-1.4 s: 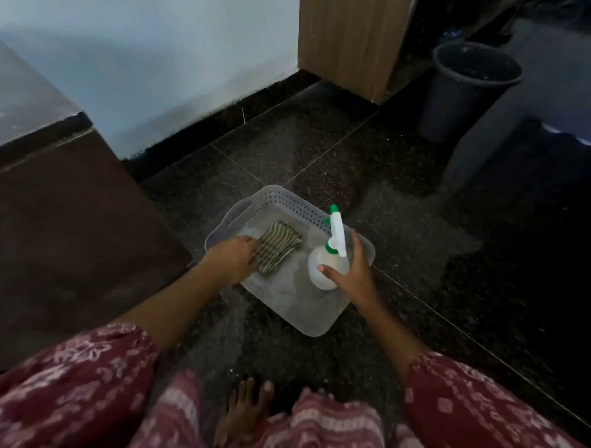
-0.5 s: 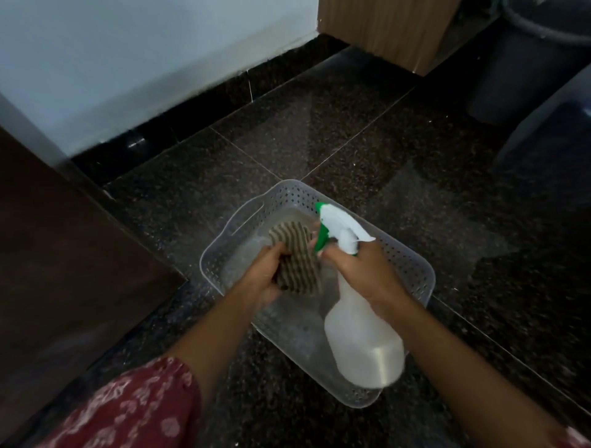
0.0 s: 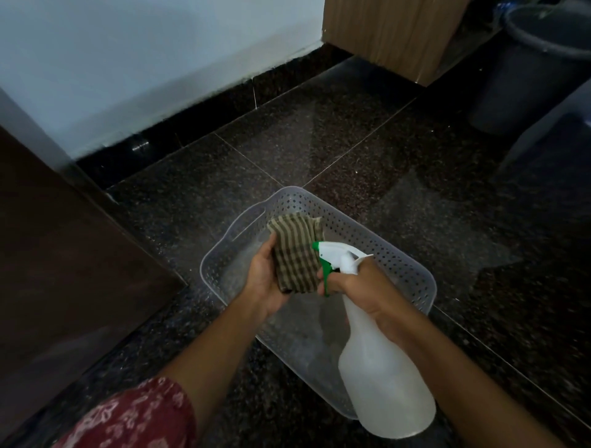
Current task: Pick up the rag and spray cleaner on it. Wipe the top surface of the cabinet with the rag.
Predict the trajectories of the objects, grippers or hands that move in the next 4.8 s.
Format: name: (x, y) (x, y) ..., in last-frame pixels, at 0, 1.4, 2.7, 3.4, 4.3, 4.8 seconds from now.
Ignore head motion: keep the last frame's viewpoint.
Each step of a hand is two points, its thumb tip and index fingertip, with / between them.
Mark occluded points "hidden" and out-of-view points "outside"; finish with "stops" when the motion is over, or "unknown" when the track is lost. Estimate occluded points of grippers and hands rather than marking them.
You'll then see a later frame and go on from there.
green checkered rag: (295, 252) (297, 243) (302, 246) (304, 243) hidden hidden
white spray bottle with green nozzle: (377, 356) (377, 357) (361, 288) (374, 303) hidden hidden
left hand: (279, 234)/(307, 236) (275, 225)/(305, 229) (278, 227)/(308, 231) (273, 220)/(314, 226) unknown
right hand: (325, 284)/(313, 250) (331, 288)/(324, 265) (350, 260)/(351, 245) (451, 233)/(481, 188) unknown

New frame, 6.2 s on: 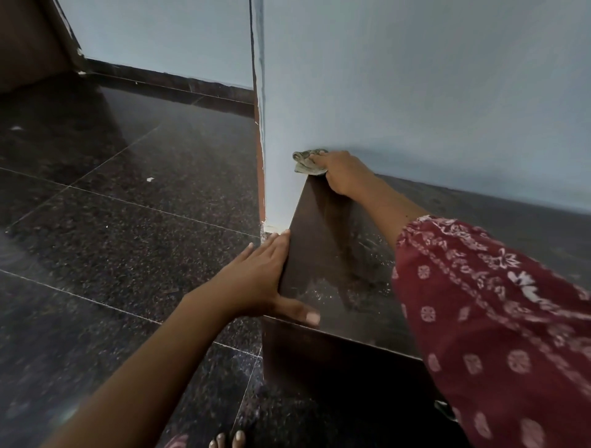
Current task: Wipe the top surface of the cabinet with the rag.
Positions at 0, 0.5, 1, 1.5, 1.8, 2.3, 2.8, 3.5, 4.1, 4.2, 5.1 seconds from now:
green checkered rag: (310, 162) (302, 270) (333, 280) (344, 177) (356, 188) (367, 306) (391, 287) (396, 181) (419, 286) (422, 317) (431, 223)
left hand: (318, 315)/(291, 226) (302, 226)/(299, 208) (316, 249)/(309, 226) (354, 257)/(331, 225) (347, 245)/(326, 221) (345, 248)/(335, 230) (359, 268)/(344, 236) (369, 276)/(347, 231) (368, 271)/(346, 233) (370, 270)/(349, 232) (409, 273)/(387, 232)
right hand: (333, 170)/(312, 154) (317, 284)/(278, 257) (364, 291)/(324, 271) (368, 188)/(341, 173) (377, 204)/(352, 182) (406, 334)/(356, 299) (430, 303)/(383, 276) (415, 197)/(392, 178) (448, 317)/(406, 277) (458, 347)/(409, 304) (463, 235)/(427, 213)

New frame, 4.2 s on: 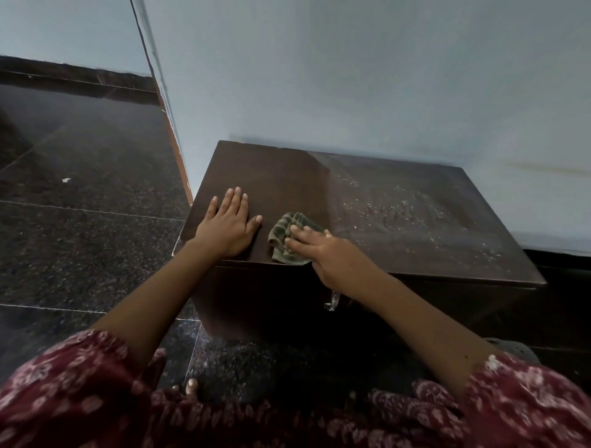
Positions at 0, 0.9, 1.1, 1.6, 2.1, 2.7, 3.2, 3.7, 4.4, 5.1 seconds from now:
green checkered rag: (292, 238) (309, 178) (311, 156) (328, 188) (353, 256) (347, 187) (357, 163) (386, 238) (388, 199) (397, 183)
left hand: (259, 215)/(244, 191) (289, 214)/(274, 188) (289, 213)/(275, 186) (289, 215)/(277, 188) (313, 226)/(302, 202) (326, 222)/(314, 194) (328, 222)/(316, 192) (349, 228)/(340, 202) (377, 223)/(361, 201) (371, 224)/(359, 203)
right hand: (315, 253)/(283, 231) (330, 183)/(307, 172) (328, 163)/(311, 153) (345, 200)/(325, 183) (379, 270)/(345, 248) (367, 193)/(345, 180) (370, 178)/(356, 166) (406, 256)/(378, 228) (408, 208)/(386, 192) (411, 199)/(393, 181)

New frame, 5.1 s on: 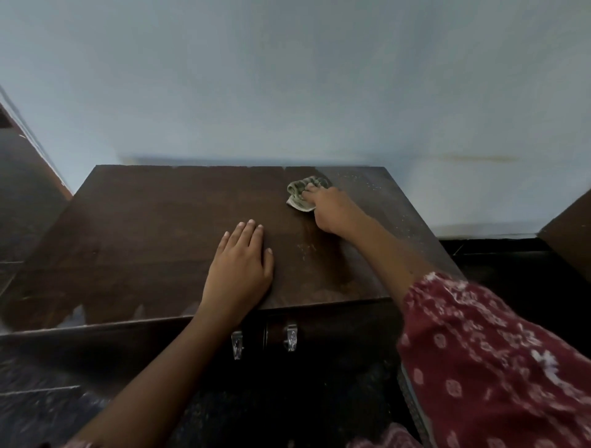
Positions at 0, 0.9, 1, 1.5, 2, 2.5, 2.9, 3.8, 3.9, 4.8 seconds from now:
green checkered rag: (306, 193) (342, 247) (334, 231) (322, 167) (352, 228) (397, 256) (358, 204) (378, 167) (392, 177) (440, 234)
left hand: (269, 248)/(260, 222) (292, 224)/(279, 199) (293, 222)/(280, 198) (295, 221)/(282, 199) (313, 228)/(306, 206) (394, 253)/(390, 229) (351, 203)/(349, 182) (368, 181)/(373, 164) (379, 188)/(387, 172) (429, 246)/(430, 225)
right hand: (321, 209)/(303, 191) (366, 260)/(335, 236) (356, 238)/(328, 216) (332, 185)/(322, 172) (368, 247)/(346, 217) (408, 271)/(383, 243) (368, 216)/(343, 197) (375, 179)/(378, 167) (385, 188)/(392, 175) (429, 259)/(437, 233)

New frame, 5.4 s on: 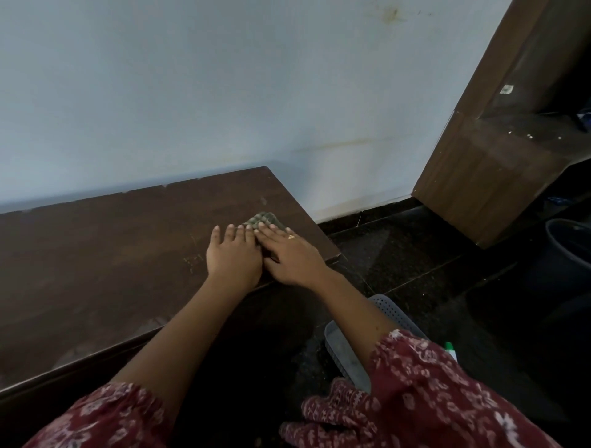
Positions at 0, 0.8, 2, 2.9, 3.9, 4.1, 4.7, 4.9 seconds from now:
green checkered rag: (262, 224) (254, 185) (244, 169) (179, 208) (200, 264) (244, 248) (258, 247) (184, 263)
left hand: (260, 242)/(250, 219) (252, 194)/(251, 175) (241, 175)/(239, 158) (181, 220)/(171, 199) (202, 288)/(195, 253) (249, 270)/(245, 237) (257, 268)/(255, 236) (179, 293)/(180, 254)
right hand: (266, 253)/(258, 226) (257, 200)/(255, 181) (249, 176)/(247, 160) (185, 229)/(182, 207) (218, 288)/(205, 258) (262, 269)/(253, 241) (268, 269)/(265, 242) (191, 290)/(190, 258)

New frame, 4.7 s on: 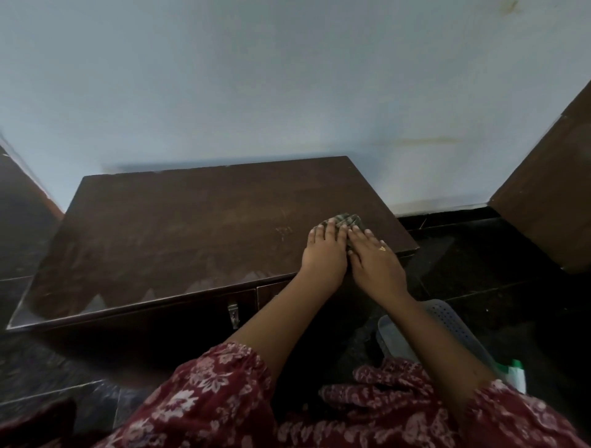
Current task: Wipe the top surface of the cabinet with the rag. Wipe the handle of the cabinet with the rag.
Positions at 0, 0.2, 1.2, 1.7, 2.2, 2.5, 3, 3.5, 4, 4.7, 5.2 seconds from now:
green checkered rag: (344, 227) (282, 230) (179, 256) (29, 293) (43, 239) (73, 196) (161, 165) (212, 175) (221, 212) (358, 216) (388, 232)
left hand: (342, 246)/(341, 218) (276, 255)/(278, 223) (184, 279)/(172, 245) (43, 319)/(10, 288) (53, 256)/(32, 231) (80, 207)/(63, 186) (159, 179)/(153, 157) (208, 193)/(208, 171) (223, 230)/(219, 204) (360, 235)/(359, 208) (368, 249)/(365, 217)
right hand: (351, 249)/(349, 224) (286, 254)/(285, 227) (187, 282)/(185, 251) (53, 313)/(28, 285) (63, 251)/(44, 231) (86, 204)/(73, 186) (165, 175)/(159, 159) (211, 194)/(213, 176) (232, 232)/(225, 209) (371, 235)/(365, 213) (411, 237)/(400, 221)

